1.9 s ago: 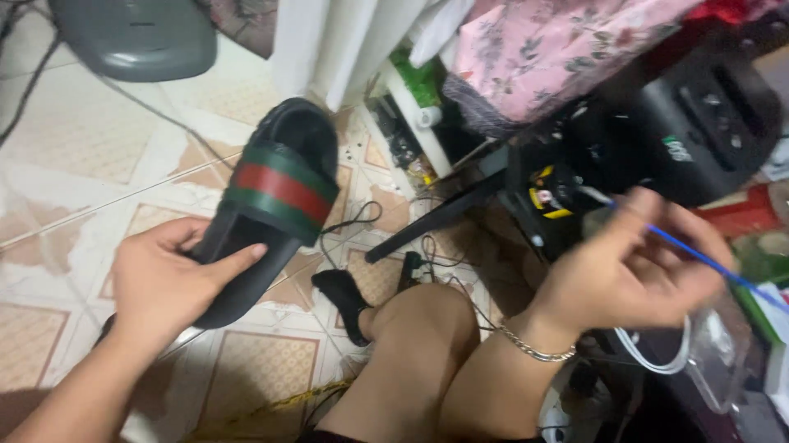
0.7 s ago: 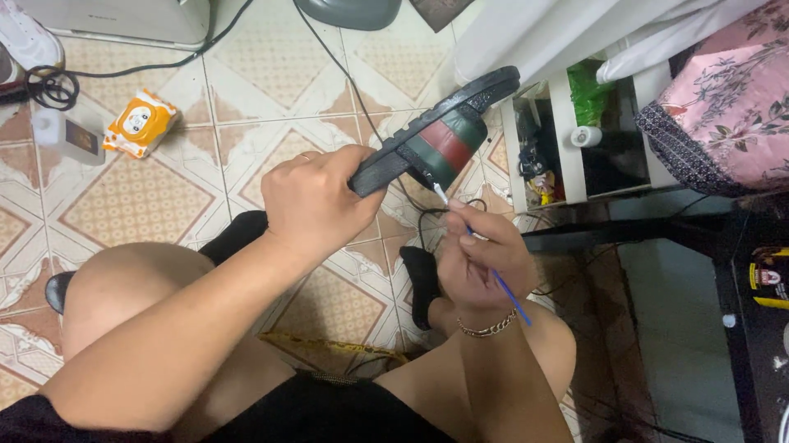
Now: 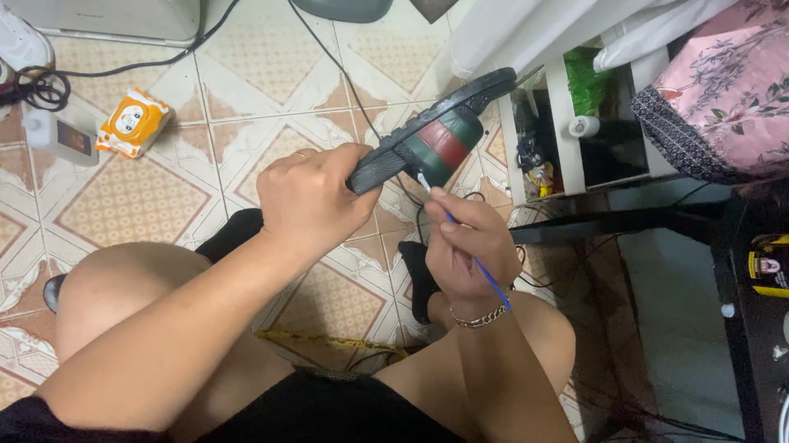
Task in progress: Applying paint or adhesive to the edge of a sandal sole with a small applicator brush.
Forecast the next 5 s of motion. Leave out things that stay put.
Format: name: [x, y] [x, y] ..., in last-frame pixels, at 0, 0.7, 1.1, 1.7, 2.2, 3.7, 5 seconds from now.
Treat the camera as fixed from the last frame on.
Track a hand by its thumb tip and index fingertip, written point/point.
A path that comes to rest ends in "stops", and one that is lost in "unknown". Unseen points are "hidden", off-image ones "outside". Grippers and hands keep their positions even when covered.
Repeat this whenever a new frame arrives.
black slide sandal with green and red strap: [432, 133] [432, 133] [433, 132] [431, 130] [432, 129] [429, 127] [403, 133]
thin blue applicator brush: [465, 241] [472, 246] [478, 245] [484, 246] [487, 252] [482, 245] [568, 270]
left hand: [371, 171]/[365, 157] [370, 170]/[365, 156] [371, 172]/[366, 157] [373, 167]/[363, 156] [373, 165]/[364, 155] [374, 162]/[363, 159] [378, 177]/[349, 156]
right hand: [427, 208]/[452, 225] [435, 212]/[460, 225] [444, 207]/[467, 225] [447, 211]/[471, 229] [455, 218]/[477, 232] [447, 208]/[470, 229] [526, 228]/[563, 251]

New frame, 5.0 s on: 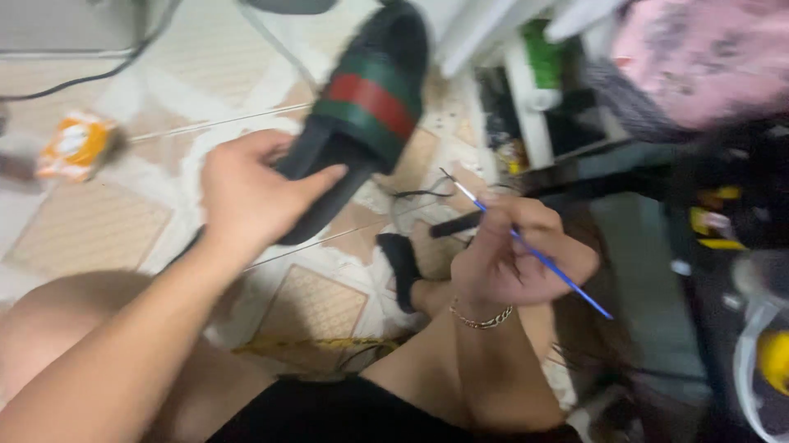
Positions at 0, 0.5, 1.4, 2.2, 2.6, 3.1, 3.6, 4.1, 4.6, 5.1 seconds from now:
black slide sandal with green and red strap: [355, 123] [367, 142] [384, 132] [379, 126] stops
thin blue applicator brush: [528, 245] outside [467, 261] [456, 239] [451, 239] [447, 235] [455, 239] [461, 240] [465, 238] [438, 229]
left hand: [334, 172]/[302, 154] [342, 189]/[334, 170] [355, 186]/[338, 171] [351, 185]/[335, 171] stops
right hand: [483, 208]/[521, 226] outside [433, 231]/[463, 249] [420, 203]/[453, 220] [414, 205]/[443, 222] [409, 202]/[441, 217] [414, 204]/[441, 219] [425, 203]/[449, 221] [426, 202]/[455, 223] [400, 206]/[434, 216]

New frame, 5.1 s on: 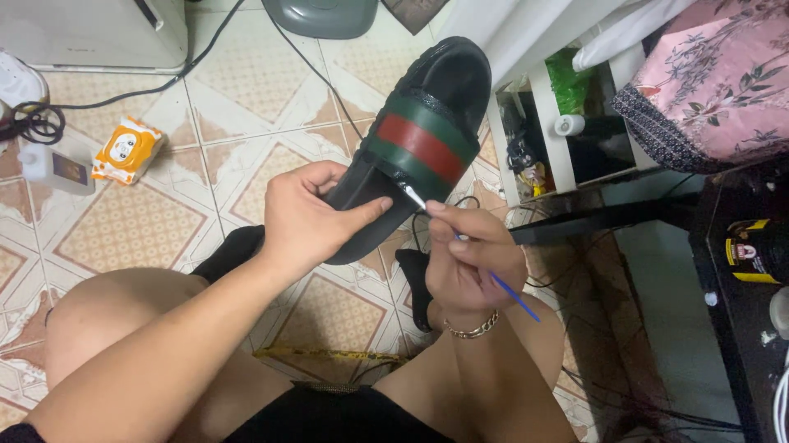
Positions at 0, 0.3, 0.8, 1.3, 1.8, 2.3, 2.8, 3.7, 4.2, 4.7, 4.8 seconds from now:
black slide sandal with green and red strap: [409, 150] [408, 150] [407, 148] [410, 150] [409, 149] [406, 147] [381, 143] [391, 161] [407, 162] stops
thin blue applicator brush: [470, 251] [490, 260] [489, 256] [495, 256] [494, 255] [500, 254] [746, 308] outside [541, 300] [493, 254] [500, 257]
left hand: [383, 203]/[369, 191] [382, 202]/[370, 190] [384, 203]/[371, 190] [385, 205]/[372, 192] [384, 204]/[374, 191] [383, 201]/[373, 189] [369, 191]/[370, 182] [375, 202]/[382, 193] [387, 207]/[393, 194] [388, 208]/[385, 197] [388, 208]/[385, 196]
right hand: [433, 227]/[467, 239] [454, 225]/[483, 244] [458, 228]/[489, 248] [466, 227]/[495, 248] [463, 222]/[492, 245] [469, 218]/[497, 241] [765, 269]/[779, 292] outside [516, 263]/[550, 285] [457, 222]/[490, 237] [467, 220]/[499, 240]

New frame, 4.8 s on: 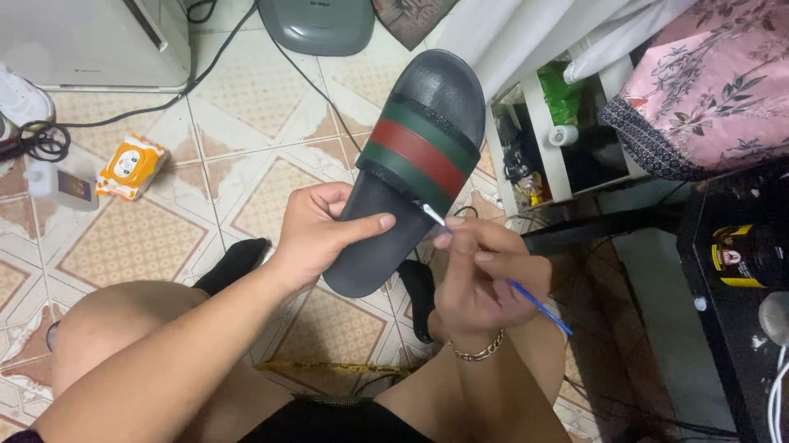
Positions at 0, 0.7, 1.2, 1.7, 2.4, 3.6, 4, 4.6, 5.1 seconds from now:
black slide sandal with green and red strap: [406, 172] [407, 173] [404, 170] [399, 168] [394, 166] stops
thin blue applicator brush: [494, 267] [484, 263] [502, 269] [504, 269] [524, 257] [507, 255] [492, 251] [508, 256] [502, 256]
right hand: [462, 231]/[493, 250] [449, 233]/[481, 245] [466, 234]/[496, 250] [472, 234]/[501, 254] [493, 235]/[523, 248] [480, 227]/[507, 238] [462, 224]/[497, 238] [482, 226]/[507, 240] [475, 227]/[505, 242]

